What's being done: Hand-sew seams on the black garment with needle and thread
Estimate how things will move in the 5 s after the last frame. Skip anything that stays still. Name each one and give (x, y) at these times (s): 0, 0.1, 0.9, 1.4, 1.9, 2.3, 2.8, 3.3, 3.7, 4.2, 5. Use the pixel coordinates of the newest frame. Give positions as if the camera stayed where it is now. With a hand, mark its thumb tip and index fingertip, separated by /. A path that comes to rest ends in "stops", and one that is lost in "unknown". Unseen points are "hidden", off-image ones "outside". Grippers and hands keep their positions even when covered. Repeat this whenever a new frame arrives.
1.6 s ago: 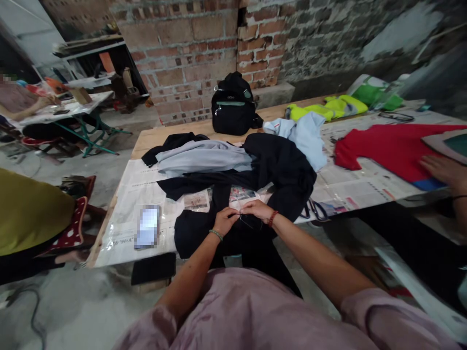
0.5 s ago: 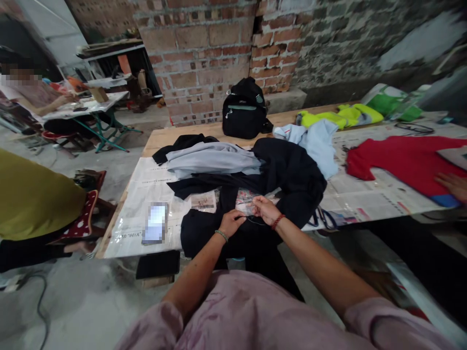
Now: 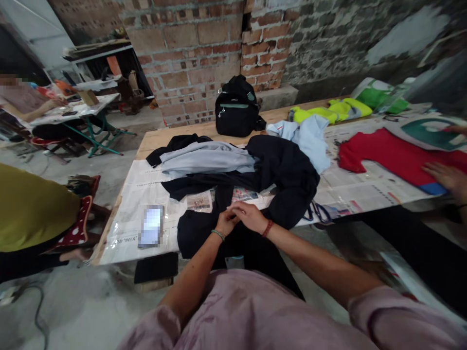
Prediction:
sewing needle with thread: (232, 211) (229, 214) (272, 172) (271, 172) (252, 210) (246, 214) (243, 217) (242, 218) (242, 217) (239, 218) (238, 216)
right hand: (235, 210)/(231, 211) (237, 220)/(230, 224) (279, 172)/(269, 173) (275, 175)/(268, 173) (255, 209)/(251, 208) (251, 215)/(245, 214) (249, 219)/(245, 221) (250, 220)/(246, 223) (249, 220)/(246, 223) (243, 219)/(240, 224) (239, 213)/(243, 218)

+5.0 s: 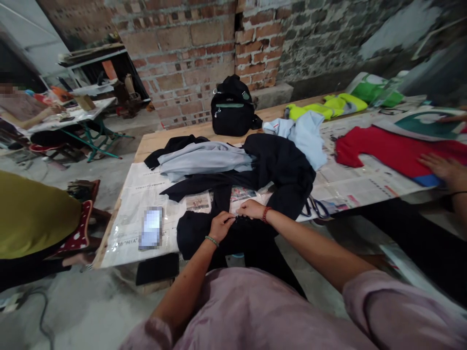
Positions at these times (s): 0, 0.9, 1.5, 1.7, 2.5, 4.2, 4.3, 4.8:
sewing needle with thread: (236, 215) (239, 227) (238, 220) (240, 222) (238, 218) (245, 207) (249, 201) (268, 179)
right hand: (237, 211)/(241, 216) (241, 228)/(240, 228) (240, 222)/(238, 224) (244, 226)/(242, 228) (240, 218)/(236, 218) (252, 210)/(247, 213) (257, 204)/(251, 207) (273, 182)/(267, 181)

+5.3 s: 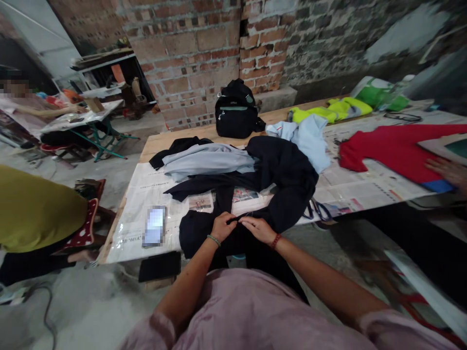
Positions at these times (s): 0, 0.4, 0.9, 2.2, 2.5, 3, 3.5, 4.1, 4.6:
sewing needle with thread: (239, 221) (240, 225) (240, 226) (238, 221) (238, 221) (237, 222) (241, 219) (234, 216) (239, 208)
right hand: (244, 222)/(238, 221) (244, 229)/(239, 229) (244, 231)/(240, 230) (241, 225)/(241, 229) (240, 225)/(240, 229) (239, 225)/(239, 228) (243, 217)/(244, 222) (236, 218)/(235, 219) (237, 208)/(239, 207)

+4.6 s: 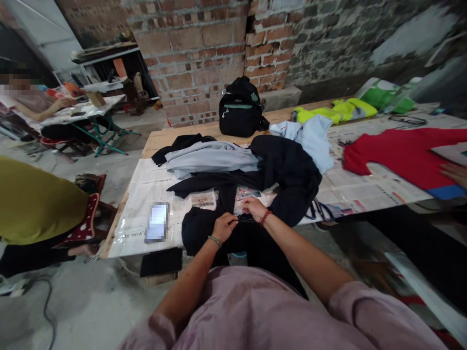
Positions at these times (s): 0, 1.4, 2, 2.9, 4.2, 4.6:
sewing needle with thread: (242, 206) (258, 182) (275, 174) (254, 208) (244, 223) (244, 223)
left hand: (237, 220)/(239, 219) (237, 220)/(239, 219) (237, 220)/(238, 218) (228, 227)/(232, 226) (237, 227)/(240, 227) (238, 227)/(240, 227)
right hand: (240, 205)/(242, 205) (264, 176)/(263, 177) (280, 175)/(273, 173) (255, 211)/(252, 207) (249, 225)/(245, 227) (248, 226)/(245, 229)

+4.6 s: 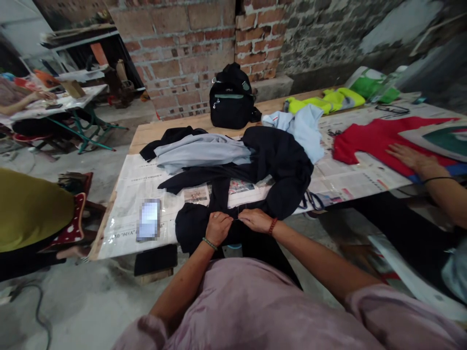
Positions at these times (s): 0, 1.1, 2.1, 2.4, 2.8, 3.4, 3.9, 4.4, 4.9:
sewing needle with thread: (237, 217) (229, 214) (227, 207) (230, 208) (232, 208) (230, 209) (230, 210) (242, 201) (232, 213)
right hand: (241, 219)/(239, 222) (237, 216)/(237, 221) (227, 206)/(230, 211) (229, 206)/(232, 208) (232, 208)/(234, 208) (230, 208)/(233, 208) (230, 211)/(232, 211) (243, 200)/(242, 202) (234, 214)/(231, 216)

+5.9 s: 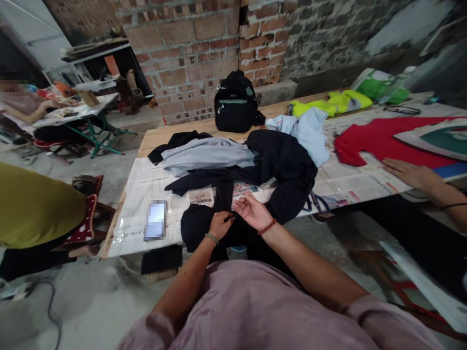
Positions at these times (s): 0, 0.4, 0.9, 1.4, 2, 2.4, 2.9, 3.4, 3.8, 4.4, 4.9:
sewing needle with thread: (233, 207) (235, 213) (267, 184) (248, 203) (252, 201) (255, 198) (237, 220) stops
right hand: (245, 193)/(243, 196) (243, 216)/(236, 220) (272, 185)/(266, 184) (250, 207)/(245, 204) (254, 204)/(250, 200) (258, 200)/(253, 197) (241, 224)/(237, 226) (240, 222)/(237, 224) (240, 222)/(237, 224) (237, 220)/(234, 224) (236, 220)/(234, 224)

